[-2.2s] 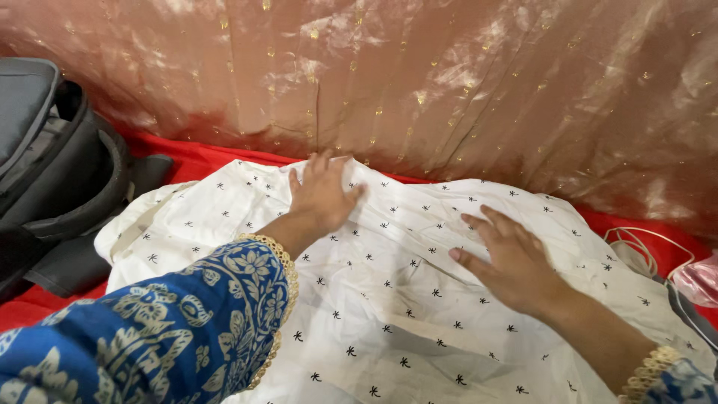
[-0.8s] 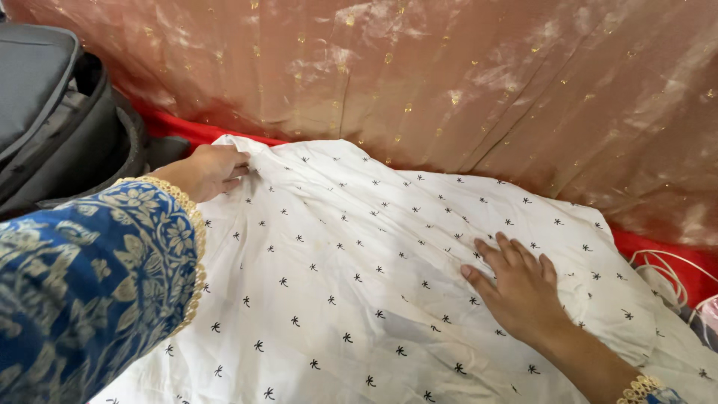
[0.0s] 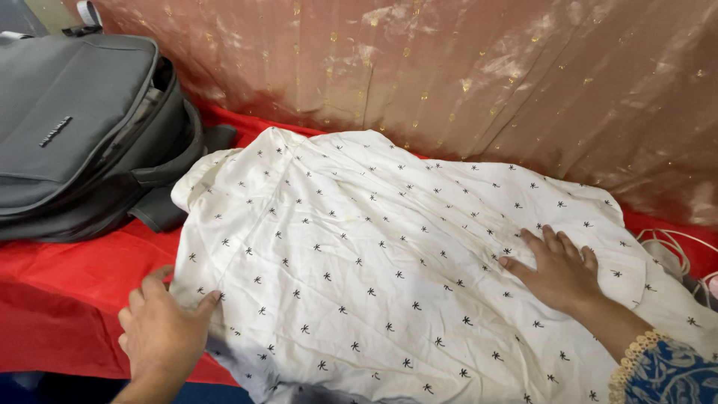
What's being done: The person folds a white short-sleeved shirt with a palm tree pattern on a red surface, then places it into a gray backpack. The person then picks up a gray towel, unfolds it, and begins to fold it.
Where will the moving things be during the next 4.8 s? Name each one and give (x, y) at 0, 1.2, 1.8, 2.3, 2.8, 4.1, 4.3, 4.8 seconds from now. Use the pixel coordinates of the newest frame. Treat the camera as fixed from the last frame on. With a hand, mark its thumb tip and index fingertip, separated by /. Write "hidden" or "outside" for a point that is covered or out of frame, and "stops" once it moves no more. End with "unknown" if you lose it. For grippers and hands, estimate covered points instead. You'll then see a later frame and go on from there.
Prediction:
white palm-print shirt: (415, 269) (428, 298) (476, 333) (459, 313) (456, 307) (444, 288) stops
left hand: (221, 295)/(163, 276) outside (288, 303)/(352, 318) (229, 278)/(282, 256) (239, 261)/(263, 262) (340, 357)/(303, 286) (340, 360)/(303, 287) (218, 316)/(192, 307)
right hand: (501, 262)/(526, 229) (485, 322)/(493, 284) outside/(323, 361) (433, 399)/(437, 371) (617, 366)/(608, 353) (505, 295)/(514, 255) (528, 295)/(544, 256) outside

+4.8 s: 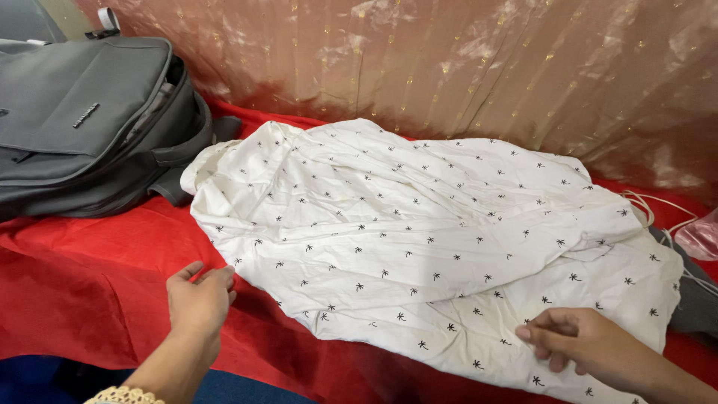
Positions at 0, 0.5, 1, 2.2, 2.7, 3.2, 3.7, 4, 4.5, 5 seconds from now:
white palm-print shirt: (432, 241) (426, 242) (428, 237) (409, 202) (418, 199) (407, 208) (411, 212) (406, 211) stops
left hand: (230, 269)/(207, 266) (275, 253)/(276, 268) (278, 258)/(282, 279) (280, 227)/(254, 207) (235, 202)/(216, 202) (211, 230)/(153, 220) (327, 255)/(295, 220) (327, 258)/(294, 222) unknown
right hand: (518, 328)/(531, 337) (563, 380)/(547, 343) (598, 348)/(584, 344) (586, 263)/(577, 218) (629, 202)/(642, 200) (609, 206)/(617, 221) (617, 191)/(630, 194) (487, 249)/(490, 221) (564, 247)/(581, 215) (579, 204)/(601, 200)

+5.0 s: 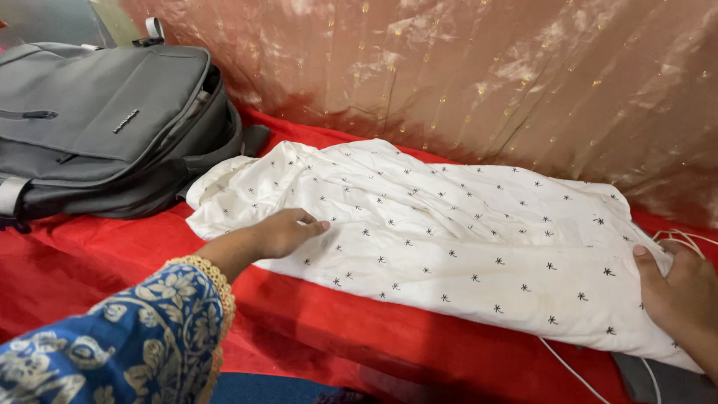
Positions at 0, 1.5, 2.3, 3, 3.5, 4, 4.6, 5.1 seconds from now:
white palm-print shirt: (432, 236) (427, 239) (402, 222) (404, 242) (407, 246) (413, 247) (410, 240) (406, 238)
left hand: (330, 227)/(314, 227) (351, 163)/(353, 145) (344, 156)/(346, 151) (298, 169)/(274, 141) (291, 173)/(258, 160) (290, 176)/(251, 161) (266, 159)/(249, 153) (283, 168)/(264, 136)
right hand: (633, 247)/(660, 243) (547, 193)/(535, 164) (569, 197)/(592, 199) (582, 202)/(617, 220) (598, 198)/(622, 218) (624, 221)/(621, 225) (680, 199)/(676, 216) (668, 216)/(658, 236)

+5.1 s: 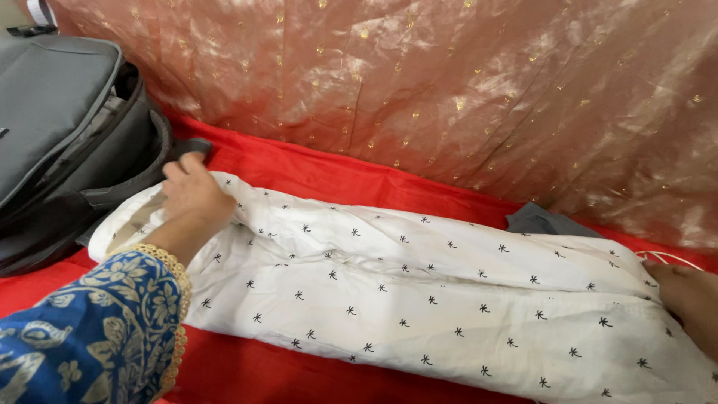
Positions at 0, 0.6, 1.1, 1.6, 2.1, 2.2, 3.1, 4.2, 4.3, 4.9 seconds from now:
white palm-print shirt: (381, 286) (388, 296) (391, 295) (391, 295) (382, 296) (383, 297) (354, 264) (329, 281) (332, 282) (311, 276)
left hand: (227, 200)/(200, 161) (315, 239)/(329, 215) (338, 279)/(313, 229) (308, 251)/(271, 206) (304, 243)/(270, 206) (310, 237)/(272, 202) (476, 221)/(473, 249) (332, 208)/(333, 203) (325, 206)/(324, 188) (381, 262)/(340, 235)
right hand: (649, 255)/(636, 273) (654, 252)/(655, 270) (605, 230)/(630, 213) (507, 268)/(532, 240) (657, 286)/(687, 299) (674, 286)/(694, 310) (482, 255)/(488, 232) (412, 317)/(424, 264) (418, 315)/(427, 269) (353, 334)/(351, 328)

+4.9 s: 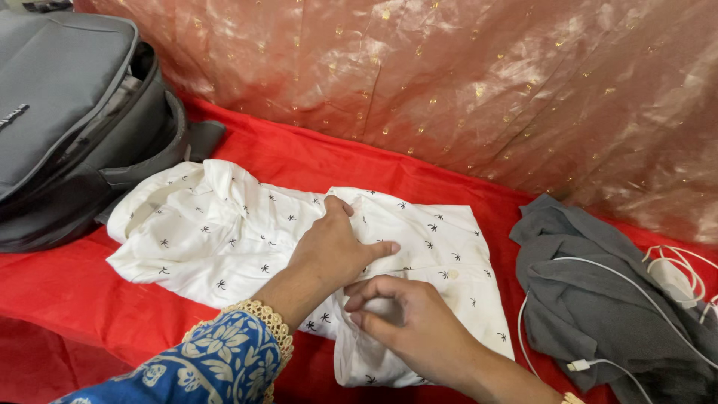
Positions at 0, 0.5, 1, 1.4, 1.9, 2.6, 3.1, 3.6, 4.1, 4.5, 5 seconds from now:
white palm-print shirt: (314, 258) (328, 267) (313, 262) (319, 262) (315, 261) (317, 267) (314, 264) (314, 258) (333, 262) (415, 265) (325, 259)
left hand: (385, 246)/(343, 218) (346, 259)/(336, 242) (370, 286)/(368, 283) (361, 259)/(372, 263) (336, 263)/(318, 263) (402, 298)/(352, 240) (331, 251)/(306, 194) (423, 299)/(407, 232) (434, 282)/(396, 221) (465, 261)/(449, 225) (318, 167)/(347, 194)
right hand: (356, 315)/(354, 310) (497, 266)/(491, 257) (390, 316)/(386, 276) (382, 293)/(375, 260) (379, 260)/(378, 238) (462, 266)/(489, 261) (480, 255)/(474, 265) (462, 252)/(450, 268) (474, 250)/(460, 257) (534, 220)/(505, 229) (328, 208)/(341, 181)

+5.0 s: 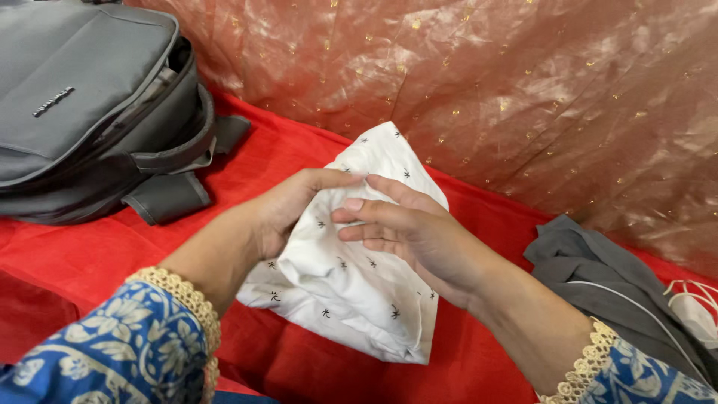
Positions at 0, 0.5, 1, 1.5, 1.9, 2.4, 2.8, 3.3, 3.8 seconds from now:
white palm-print shirt: (348, 258) (323, 244) (326, 246) (330, 253) (401, 165) (411, 253) (411, 257) (414, 257) (414, 251)
left hand: (349, 170)/(373, 198) (289, 198)/(275, 208) (282, 218)/(246, 193) (326, 246)/(313, 202) (322, 136)/(359, 155) (363, 208)/(361, 213) (355, 221)/(352, 233) (385, 206)/(392, 227) (343, 192)/(332, 200)
right hand: (359, 207)/(369, 185) (393, 252)/(394, 230) (395, 263)/(395, 271) (373, 250)/(362, 250) (418, 218)/(411, 166) (445, 323)/(395, 266) (478, 254)/(498, 224) (463, 229)/(456, 242) (484, 245)/(467, 253)

